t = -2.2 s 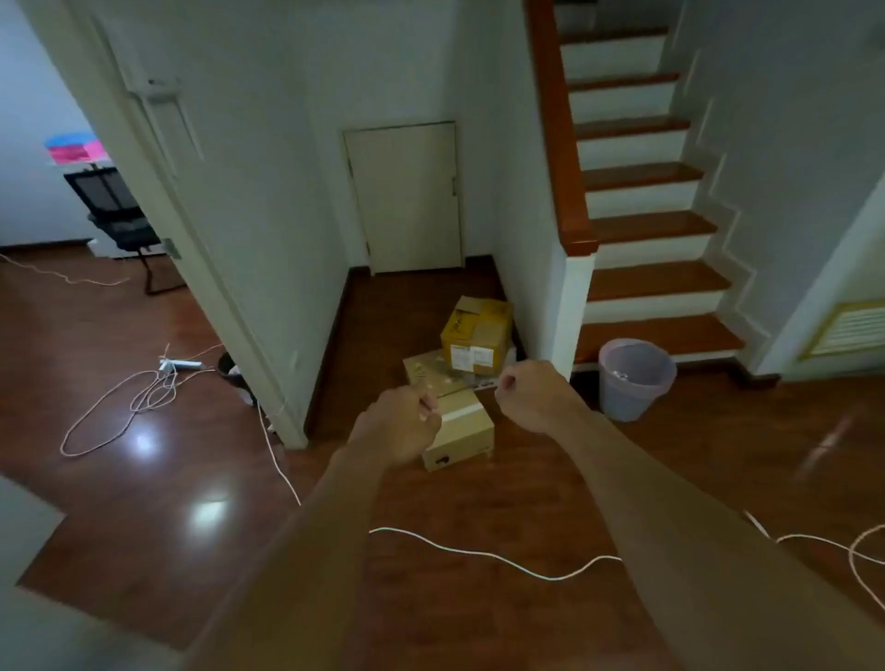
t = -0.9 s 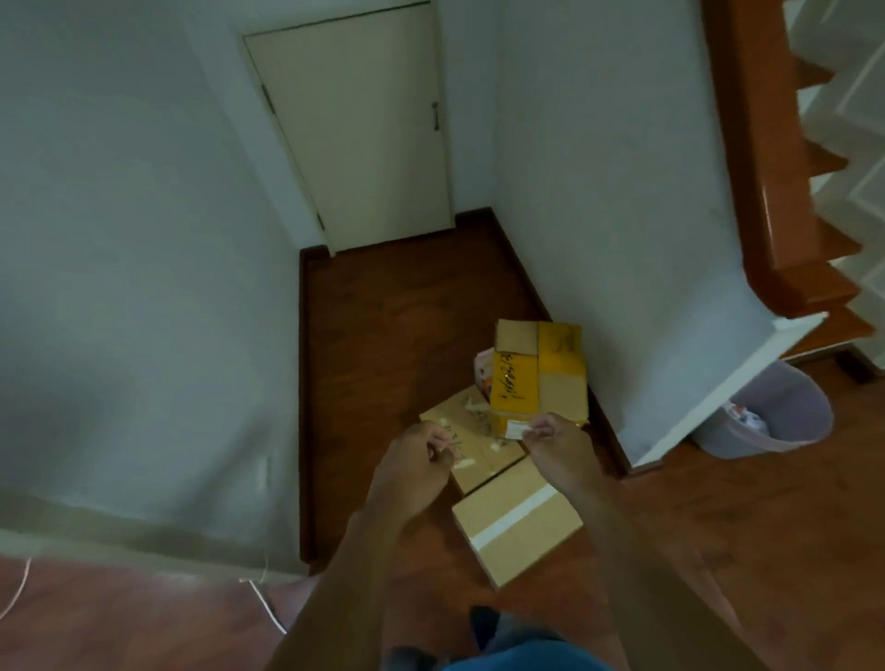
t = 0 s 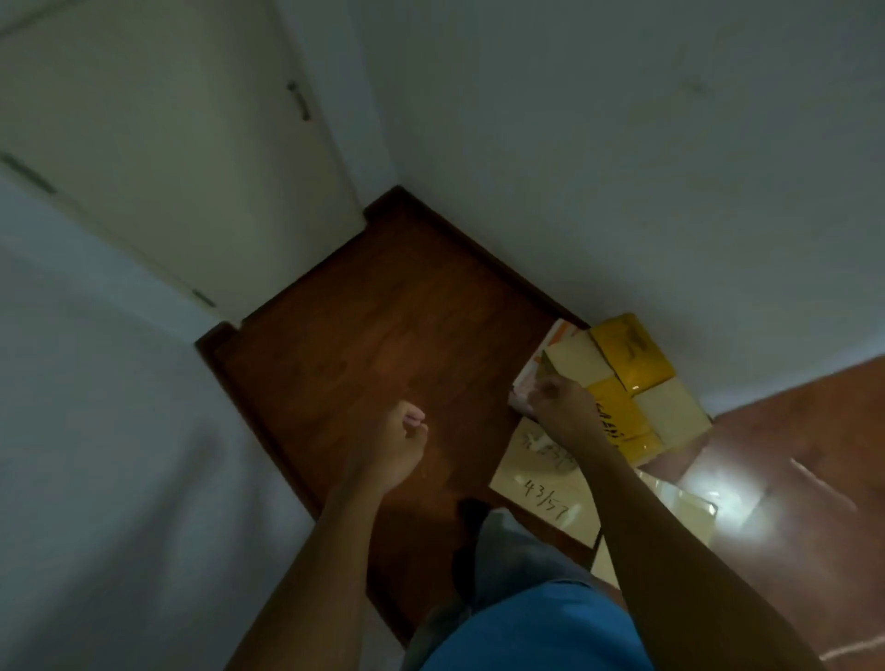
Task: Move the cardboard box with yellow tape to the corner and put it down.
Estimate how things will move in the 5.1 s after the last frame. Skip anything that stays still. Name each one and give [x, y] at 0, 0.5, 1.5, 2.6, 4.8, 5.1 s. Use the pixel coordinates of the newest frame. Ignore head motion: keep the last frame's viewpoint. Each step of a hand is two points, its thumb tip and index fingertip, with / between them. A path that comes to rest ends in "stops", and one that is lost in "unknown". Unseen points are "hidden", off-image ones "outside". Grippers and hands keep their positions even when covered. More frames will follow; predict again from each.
cardboard box with yellow tape: [626, 389] [626, 389] [619, 384] [451, 415] [217, 335] [215, 334]
left hand: [425, 420]/[427, 413] [525, 351]/[527, 351] [584, 355]/[585, 343] [463, 379]/[495, 392] [265, 333]/[236, 349] [261, 329]/[233, 352]
right hand: [538, 393]/[536, 386] [614, 388]/[616, 397] [625, 428]/[624, 460] [410, 424]/[403, 452] [252, 308]/[215, 323] [250, 311]/[213, 324]

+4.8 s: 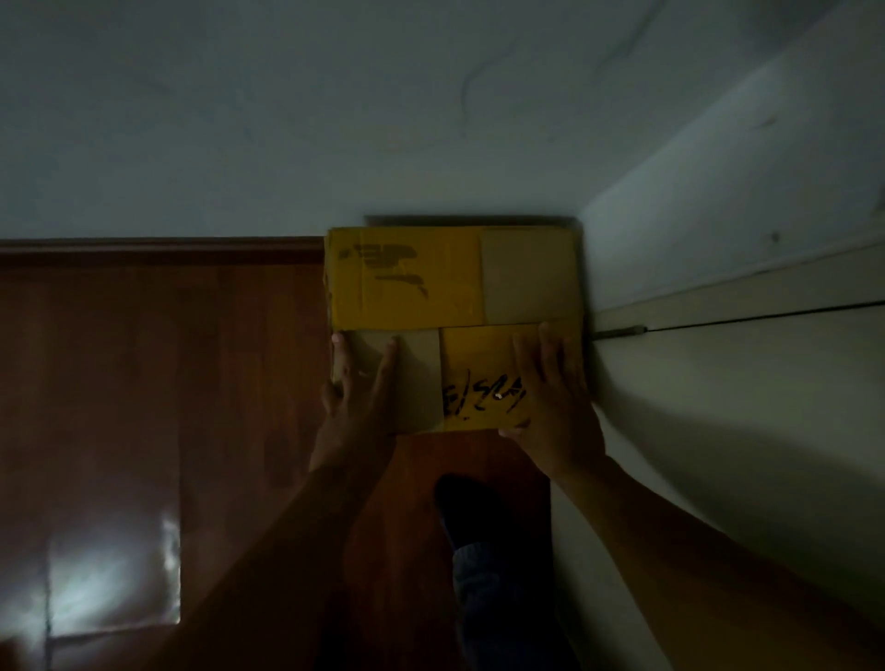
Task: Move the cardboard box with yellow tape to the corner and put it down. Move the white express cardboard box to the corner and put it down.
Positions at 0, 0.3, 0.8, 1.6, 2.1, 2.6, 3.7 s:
left hand: [393, 427]/[390, 342] [404, 431]/[383, 332] [205, 467]/[203, 444] outside outside outside outside
right hand: [498, 438]/[523, 335] [492, 429]/[520, 328] [316, 444]/[337, 434] outside outside outside outside

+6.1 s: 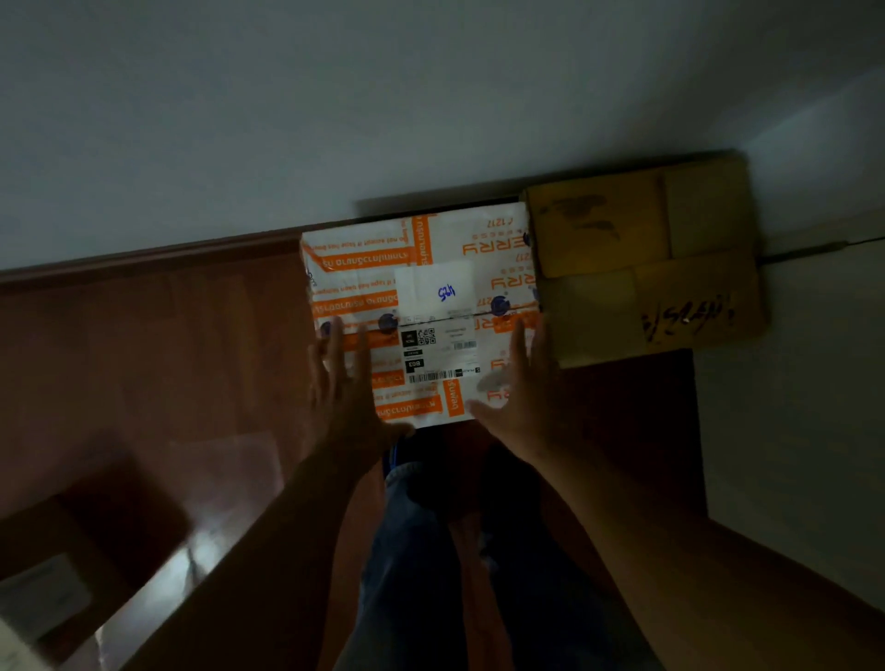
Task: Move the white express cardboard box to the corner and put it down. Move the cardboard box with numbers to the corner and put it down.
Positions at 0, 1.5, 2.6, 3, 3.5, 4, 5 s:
white and orange express box: [423, 315] [476, 267] stops
cardboard box with handwritten numbers: [53, 581] [53, 581] [53, 581] [49, 574] [109, 556] [44, 556] [356, 476]
left hand: [427, 429]/[361, 326] [157, 617]/[142, 583] outside outside outside outside [93, 648]/[89, 550]
right hand: [463, 405]/[521, 317] [227, 578]/[245, 491] outside outside outside/[10, 575] outside [343, 657]/[440, 595]

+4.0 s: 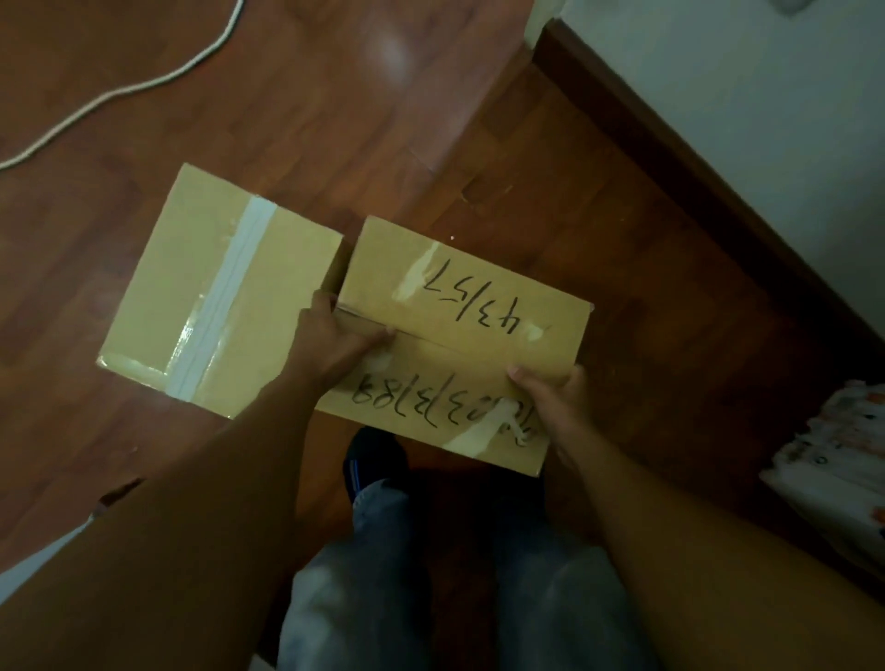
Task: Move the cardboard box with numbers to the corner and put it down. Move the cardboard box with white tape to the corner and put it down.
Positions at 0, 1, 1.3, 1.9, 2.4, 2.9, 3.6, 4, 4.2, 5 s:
cardboard box with handwritten numbers: [454, 343] outside outside outside outside outside outside stops
left hand: [395, 330]/[346, 301] outside outside outside outside outside outside outside outside [465, 467]/[431, 443]
right hand: [508, 368]/[559, 362] outside outside outside outside outside outside outside outside [571, 418]/[562, 362]

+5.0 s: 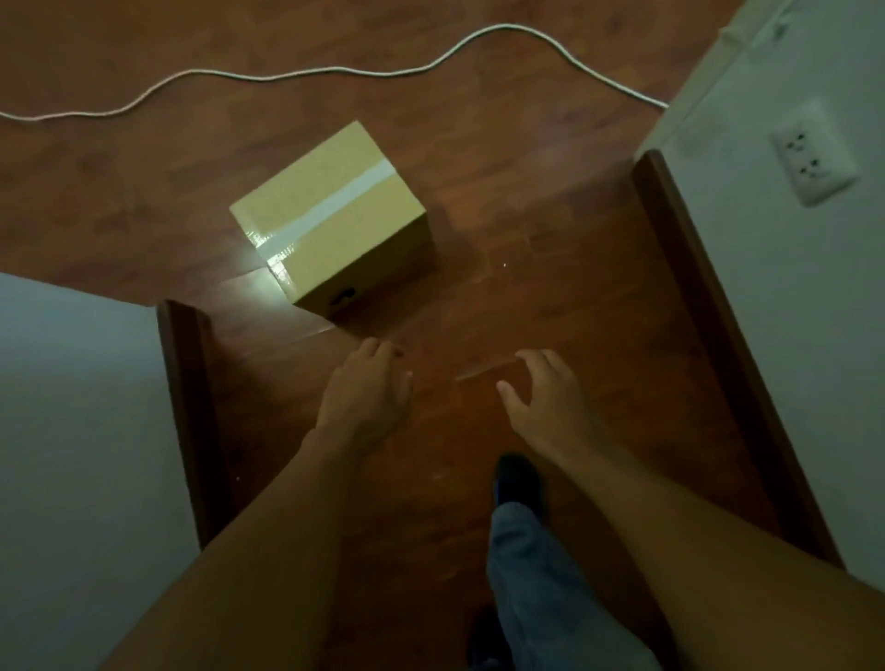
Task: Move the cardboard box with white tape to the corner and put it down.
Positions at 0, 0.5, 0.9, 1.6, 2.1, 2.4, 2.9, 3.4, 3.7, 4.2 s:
cardboard box with white tape: [332, 217] [332, 217] [345, 246] [362, 231] [429, 201] [543, 304] [697, 643] outside outside outside
left hand: [412, 370]/[402, 348] [308, 232]/[297, 221] [304, 242]/[256, 235] [306, 207]/[256, 191] [365, 152]/[330, 88] [513, 310]/[496, 210] outside/[811, 660] outside outside outside
right hand: [501, 378]/[519, 347] [426, 196]/[446, 180] [382, 201]/[399, 174] [372, 176]/[402, 140] [458, 182]/[525, 136] [595, 370]/[693, 340] outside outside outside outside

